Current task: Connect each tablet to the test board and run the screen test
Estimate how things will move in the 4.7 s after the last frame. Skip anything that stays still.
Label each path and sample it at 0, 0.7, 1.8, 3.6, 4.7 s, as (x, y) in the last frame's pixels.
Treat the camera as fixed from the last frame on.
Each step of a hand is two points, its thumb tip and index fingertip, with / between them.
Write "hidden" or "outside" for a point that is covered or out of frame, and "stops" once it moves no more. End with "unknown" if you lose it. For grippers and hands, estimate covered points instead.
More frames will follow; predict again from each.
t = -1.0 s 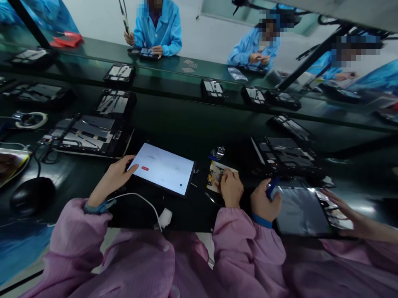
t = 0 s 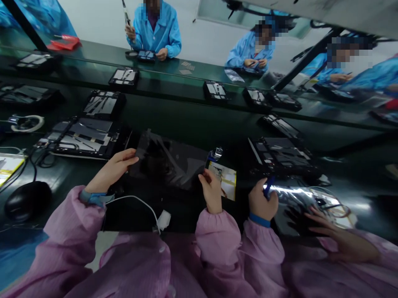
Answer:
black tablet screen assembly: (169, 162) (158, 168) (149, 171) (149, 171) (164, 175)
left hand: (139, 158)/(139, 151) (134, 163)/(132, 159) (203, 200)/(204, 203) (203, 170)/(205, 169) (169, 163)/(170, 149)
right hand: (200, 177)/(198, 168) (209, 205)/(206, 197) (211, 203)/(204, 206) (263, 185)/(251, 172) (200, 165)/(200, 159)

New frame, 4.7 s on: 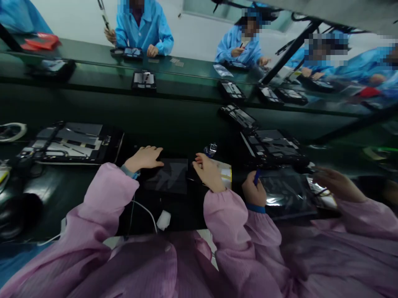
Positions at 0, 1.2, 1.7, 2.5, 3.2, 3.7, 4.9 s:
black tablet screen assembly: (160, 175) (156, 160) stops
blue pry tool: (256, 177) (256, 177) (256, 177) (256, 177) (260, 177) (201, 184) (198, 184)
left hand: (164, 162)/(165, 149) (144, 173)/(152, 172) (119, 202)/(126, 192) (163, 205)/(167, 195) (173, 195)/(180, 186) (168, 196)/(175, 186) (166, 200)/(167, 203)
right hand: (195, 162)/(195, 157) (183, 183)/(178, 179) (187, 205)/(186, 190) (203, 212)/(204, 197) (255, 177)/(254, 179) (254, 176)/(242, 169) (254, 176)/(244, 170)

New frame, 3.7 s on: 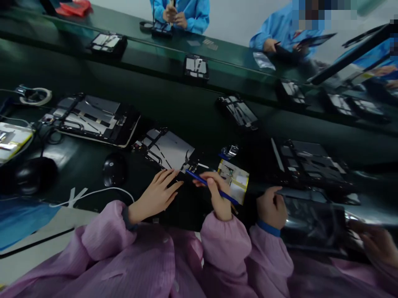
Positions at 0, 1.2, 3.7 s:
blue pry tool: (211, 187) (208, 186) (249, 171)
left hand: (175, 192)/(183, 183) (172, 196)/(172, 199) (161, 168)/(162, 161)
right hand: (282, 195)/(265, 183) (280, 195)/(266, 183) (228, 175)/(227, 168)

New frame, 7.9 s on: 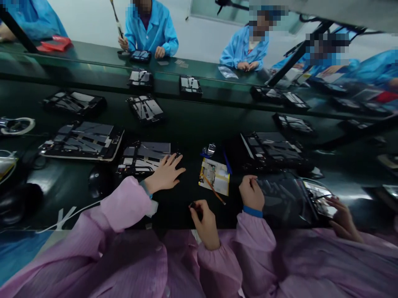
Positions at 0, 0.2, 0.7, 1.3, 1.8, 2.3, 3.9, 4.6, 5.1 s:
black tablet screen assembly: (146, 159) (146, 160) (153, 161) (153, 158) (157, 157) (158, 161) (162, 162) (145, 168) (143, 164)
orange flex cable: (215, 192) (215, 192) (215, 192) (215, 192) (215, 192) (215, 192) (215, 192) (215, 192) (212, 180)
left hand: (177, 178)/(185, 170) (175, 178)/(185, 175) (131, 175)/(129, 158) (124, 174)/(127, 165) (122, 172)/(125, 164) (115, 179)/(120, 169) (142, 146)/(141, 139) (185, 182)/(192, 161) (199, 169)/(202, 172)
right hand: (229, 183)/(223, 177) (195, 199)/(192, 190) (189, 172)/(188, 159) (161, 164)/(155, 159) unknown

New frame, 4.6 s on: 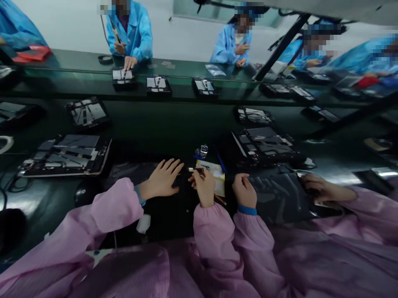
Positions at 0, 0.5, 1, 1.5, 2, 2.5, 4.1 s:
orange flex cable: (219, 199) (204, 184) (195, 185) (196, 187) (194, 188) (194, 189) (200, 192)
left hand: (178, 187)/(184, 165) (191, 173)/(194, 175) (193, 169)/(196, 172) (191, 173)/(195, 175) (189, 178)/(192, 179) (191, 179)/(194, 180) (188, 184)/(195, 179)
right hand: (239, 176)/(229, 175) (246, 179)/(229, 169) (201, 185)/(200, 173) (200, 180)/(196, 174) (242, 184)/(236, 188) (203, 183)/(198, 178) (208, 194)/(208, 184)

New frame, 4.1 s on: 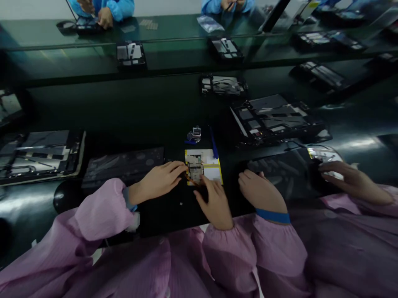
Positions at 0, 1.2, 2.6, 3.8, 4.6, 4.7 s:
orange flex cable: (193, 182) (177, 158) (181, 166) (182, 167) (195, 173) (195, 173)
left hand: (177, 175)/(186, 168) (165, 160)/(167, 161) (172, 171)/(176, 170) (172, 171)/(176, 171) (104, 182)/(100, 168) (104, 182)/(100, 169)
right hand: (201, 184)/(201, 173) (201, 164)/(198, 166) (180, 172)/(175, 173) (179, 172)/(175, 174) (243, 175)/(228, 173) (249, 174)/(234, 171)

